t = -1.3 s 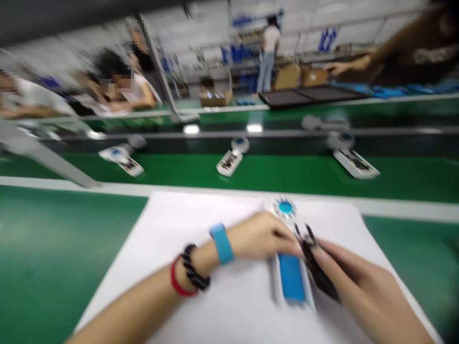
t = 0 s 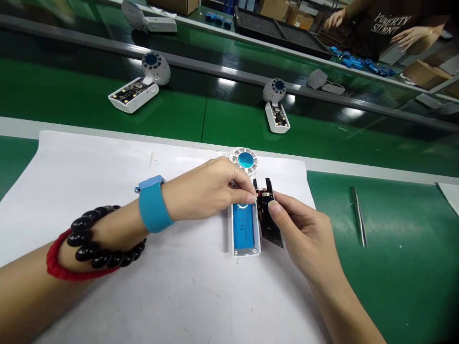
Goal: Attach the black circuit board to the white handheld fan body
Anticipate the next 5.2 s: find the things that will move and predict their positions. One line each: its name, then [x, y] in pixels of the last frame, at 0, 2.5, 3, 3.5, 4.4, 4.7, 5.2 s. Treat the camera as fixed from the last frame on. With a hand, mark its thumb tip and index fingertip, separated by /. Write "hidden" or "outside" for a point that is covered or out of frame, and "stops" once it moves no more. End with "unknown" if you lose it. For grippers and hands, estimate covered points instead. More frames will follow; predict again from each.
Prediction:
black circuit board: [268, 214] [255, 224] [257, 227] [258, 228] [263, 228] [263, 227] [260, 223]
right hand: [268, 202]/[261, 189] [259, 211]/[255, 194] [261, 218]/[254, 199] [263, 215]/[254, 203] [265, 217]/[259, 205] [266, 215]/[259, 205] [263, 210]/[255, 200]

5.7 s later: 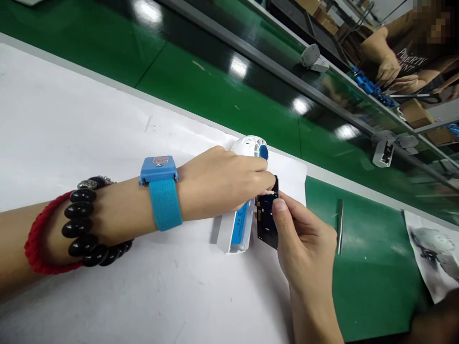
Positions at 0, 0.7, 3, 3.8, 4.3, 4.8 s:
black circuit board: [267, 214] [264, 210] hidden [270, 186] [265, 211] [307, 168]
white handheld fan body: [243, 199] [243, 199] [243, 199] [243, 199] [244, 190] [268, 132]
left hand: [256, 183]/[258, 187] [251, 176]/[248, 185] [264, 186]/[262, 190] [262, 177]/[262, 183] [259, 212]/[232, 202] [312, 130]/[272, 120]
right hand: [275, 202]/[266, 190] [272, 199]/[262, 186] [293, 209]/[276, 185] [269, 200]/[265, 173] [284, 187]/[265, 182] [357, 139]/[317, 157]

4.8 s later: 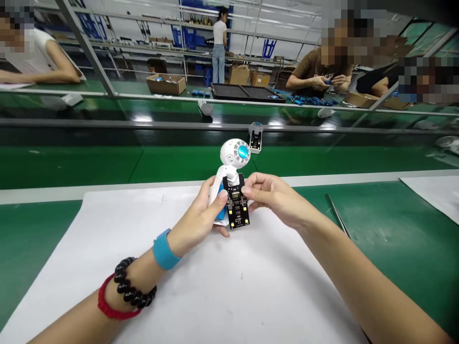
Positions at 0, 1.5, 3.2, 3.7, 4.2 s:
black circuit board: [237, 203] [216, 178] hidden [211, 193] [219, 186]
white handheld fan body: [227, 184] [206, 159] hidden [217, 178] [226, 171]
left hand: [231, 186]/[225, 178] [197, 165]/[199, 153] unknown
right hand: [238, 189]/[247, 192] [214, 170]/[217, 157] unknown

